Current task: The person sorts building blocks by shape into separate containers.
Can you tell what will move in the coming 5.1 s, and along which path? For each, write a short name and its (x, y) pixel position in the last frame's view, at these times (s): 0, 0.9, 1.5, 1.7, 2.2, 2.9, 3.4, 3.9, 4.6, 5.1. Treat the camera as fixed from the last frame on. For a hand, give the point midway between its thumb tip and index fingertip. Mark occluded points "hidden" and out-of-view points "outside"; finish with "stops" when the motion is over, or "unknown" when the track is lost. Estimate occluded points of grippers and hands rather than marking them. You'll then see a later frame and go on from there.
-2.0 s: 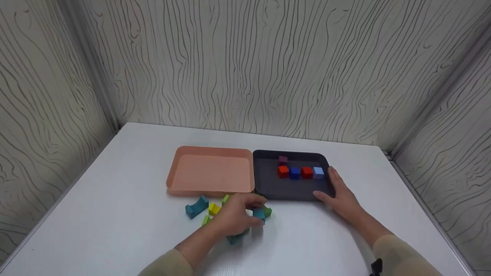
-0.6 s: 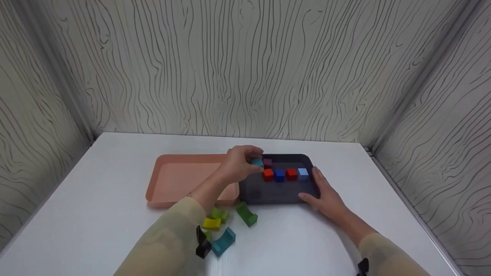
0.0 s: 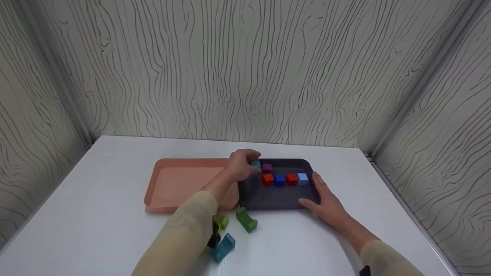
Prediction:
teal cube block: (255, 165) (255, 170) (256, 173) stops
left hand: (266, 169) (266, 174) (266, 178) (267, 179) (267, 174) (247, 159) (221, 163) (185, 179) (172, 196) (171, 196)

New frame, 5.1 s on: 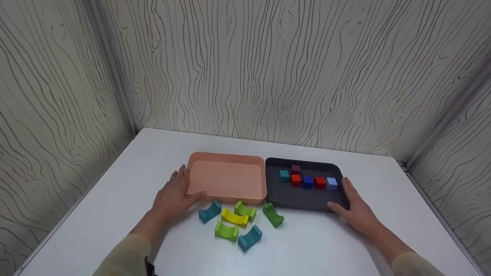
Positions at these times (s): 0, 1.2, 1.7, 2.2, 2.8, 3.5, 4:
right hand: (341, 196) (299, 213) (287, 221) (281, 224) (281, 223) (284, 225) (284, 212)

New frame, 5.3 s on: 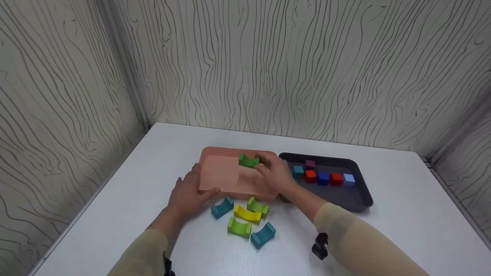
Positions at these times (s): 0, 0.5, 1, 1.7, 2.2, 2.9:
dark green arch block: (249, 161) (240, 158) (227, 159) (220, 163) stops
right hand: (260, 165) (251, 162) (237, 162) (231, 165) (228, 167) (230, 160)

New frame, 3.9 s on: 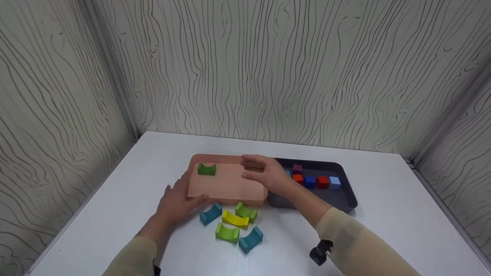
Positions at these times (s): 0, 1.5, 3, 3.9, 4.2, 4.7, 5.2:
right hand: (247, 172) (263, 231) (262, 243) (262, 245) (262, 244) (262, 242) (264, 238)

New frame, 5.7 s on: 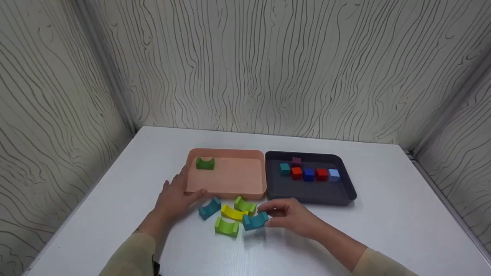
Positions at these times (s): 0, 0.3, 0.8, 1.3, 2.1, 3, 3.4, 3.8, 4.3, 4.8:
teal arch block: (255, 222) (254, 212) (244, 188) (234, 168) (228, 152) (228, 159) (227, 162) stops
right hand: (267, 222) (266, 212) (257, 191) (246, 171) (240, 156) (240, 163) (239, 165) stops

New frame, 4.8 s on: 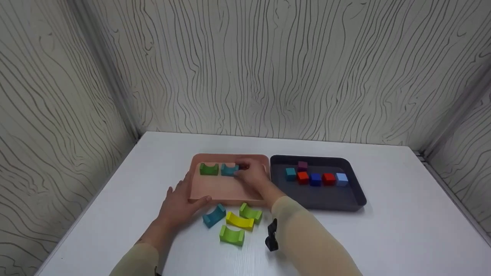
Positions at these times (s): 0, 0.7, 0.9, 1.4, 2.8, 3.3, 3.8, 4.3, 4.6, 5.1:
right hand: (242, 173) (242, 173) (240, 173) (238, 164) (261, 163) (269, 183) (271, 204) (270, 215) (267, 219) (264, 220)

